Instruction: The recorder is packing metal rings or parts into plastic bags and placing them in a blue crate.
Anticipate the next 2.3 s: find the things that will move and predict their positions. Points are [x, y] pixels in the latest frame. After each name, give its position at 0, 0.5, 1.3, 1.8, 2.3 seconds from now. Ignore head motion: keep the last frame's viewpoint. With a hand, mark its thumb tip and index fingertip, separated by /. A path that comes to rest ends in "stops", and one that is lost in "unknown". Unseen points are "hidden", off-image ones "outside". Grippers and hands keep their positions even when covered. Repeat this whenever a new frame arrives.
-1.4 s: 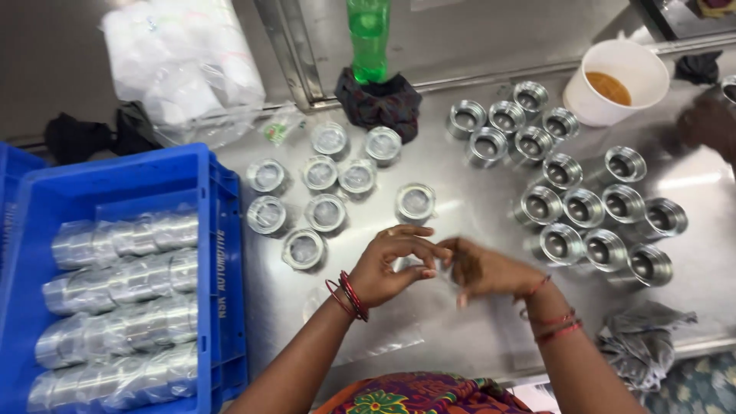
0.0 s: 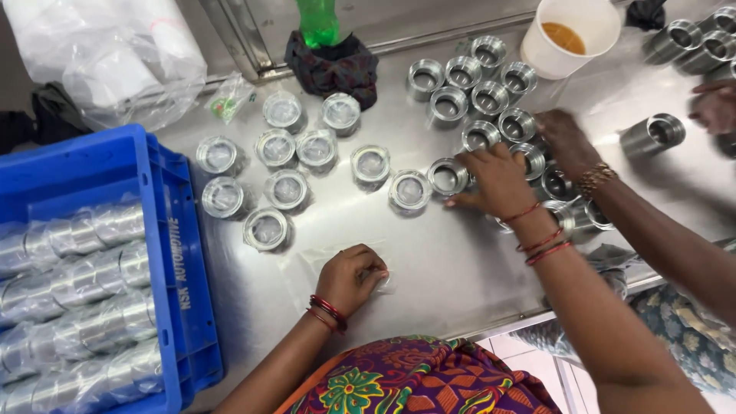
shiny metal ring: [447, 177] [397, 259] [342, 267] [393, 186] [367, 209]
left hand: [385, 274]/[382, 271] [376, 275]/[371, 269] [361, 269]/[354, 249] [307, 235]/[271, 197] [307, 197]/[283, 155]
right hand: [452, 213]/[457, 159] [409, 278]/[416, 232] [367, 269]/[368, 243] [409, 197]/[407, 177] [377, 221]/[382, 172]

